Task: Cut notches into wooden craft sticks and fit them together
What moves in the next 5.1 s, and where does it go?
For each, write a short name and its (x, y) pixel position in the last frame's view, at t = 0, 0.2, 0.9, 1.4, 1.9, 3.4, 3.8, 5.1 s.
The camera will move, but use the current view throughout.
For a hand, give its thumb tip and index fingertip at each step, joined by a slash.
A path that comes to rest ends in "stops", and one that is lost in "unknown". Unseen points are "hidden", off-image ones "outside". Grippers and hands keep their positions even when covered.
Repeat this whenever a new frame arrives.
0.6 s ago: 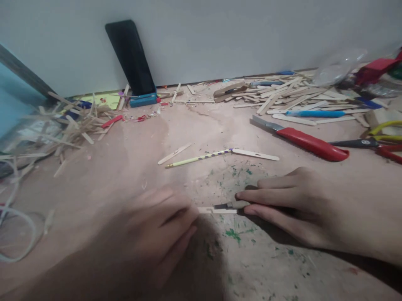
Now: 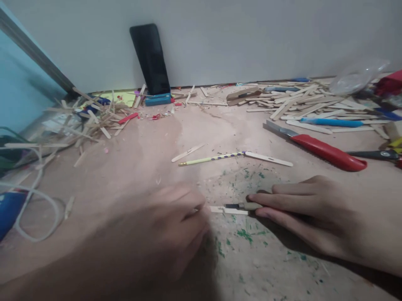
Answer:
slim craft knife: (249, 206) (248, 207) (248, 211) (246, 208) (246, 211) (243, 206) (240, 209) (265, 166)
left hand: (200, 224)/(211, 219) (199, 222)/(203, 229) (195, 230)/(203, 234) (193, 234)/(201, 238) (188, 236)/(198, 241) (184, 241)/(190, 250) (178, 249)/(188, 254) unknown
right hand: (256, 207)/(247, 214) (259, 210)/(246, 213) (258, 212)/(243, 213) (254, 209)/(243, 209) (251, 211)/(240, 208) (251, 205)/(240, 207) (247, 213)/(237, 209) (275, 163)/(260, 166)

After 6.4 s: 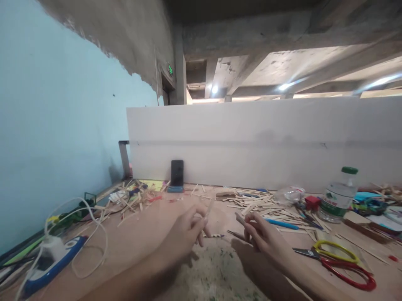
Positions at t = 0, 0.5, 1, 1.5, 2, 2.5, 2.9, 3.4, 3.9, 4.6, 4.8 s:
notched wooden craft stick: (207, 214) (214, 233) (216, 237) (222, 239) (222, 252) (216, 228) (216, 228) (227, 235) (239, 264) (245, 275) (245, 271)
slotted wooden craft stick: (242, 222) (224, 233) (227, 242) (227, 248) (225, 248) (220, 237) (224, 240) (220, 235) (231, 258) (241, 248) (241, 248)
left hand: (211, 219)/(209, 223) (217, 234)/(213, 240) (222, 240)/(216, 252) (221, 254)/(214, 253) (224, 264)/(219, 262) (214, 239)/(207, 239) (216, 240)/(213, 238) (224, 250)/(221, 249) (228, 261)/(225, 268) (239, 274)/(230, 287) (236, 272)/(232, 284)
right hand: (233, 228)/(235, 229) (217, 236)/(221, 249) (219, 241)/(226, 259) (219, 248)/(232, 271) (216, 246)/(224, 266) (217, 245)/(220, 267) (218, 247)/(225, 274) (220, 246)/(233, 278) (227, 238)/(226, 250) (239, 230)/(243, 228) (239, 238)/(242, 234)

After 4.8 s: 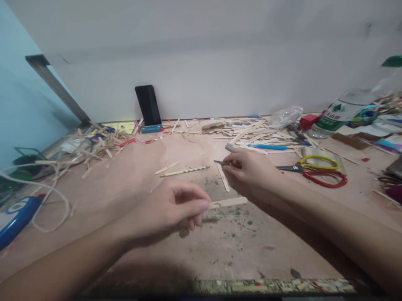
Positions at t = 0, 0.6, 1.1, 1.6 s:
slim craft knife: (224, 164) (224, 175) (216, 192) (216, 195)
notched wooden craft stick: (225, 203) (204, 197) stops
left hand: (215, 209)/(209, 217) (199, 190)/(191, 190) (199, 192)/(191, 192) (199, 193)/(191, 193)
right hand: (219, 168)/(222, 164) (217, 179)/(221, 180) (217, 196)/(212, 200) (218, 201)/(208, 199)

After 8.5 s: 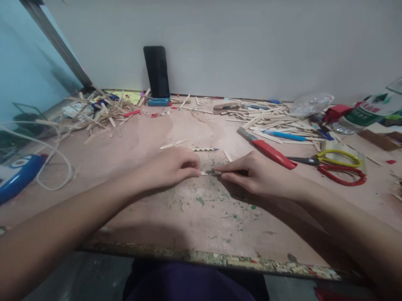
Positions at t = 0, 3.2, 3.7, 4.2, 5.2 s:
notched wooden craft stick: (206, 173) (201, 170) stops

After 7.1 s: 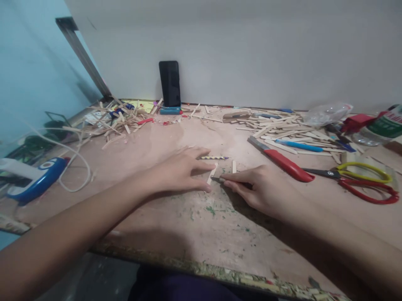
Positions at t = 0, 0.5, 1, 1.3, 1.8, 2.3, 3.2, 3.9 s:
slim craft knife: (223, 180) (223, 181) (223, 180) (223, 182) (221, 180) (226, 169) (236, 153) (235, 148)
left hand: (210, 191)/(215, 167) (210, 190)/(215, 168) (210, 190)/(214, 169) (210, 189)/(214, 169) (210, 188)/(213, 169) (208, 186)/(212, 166) (182, 141)/(178, 134) (187, 147)/(182, 143)

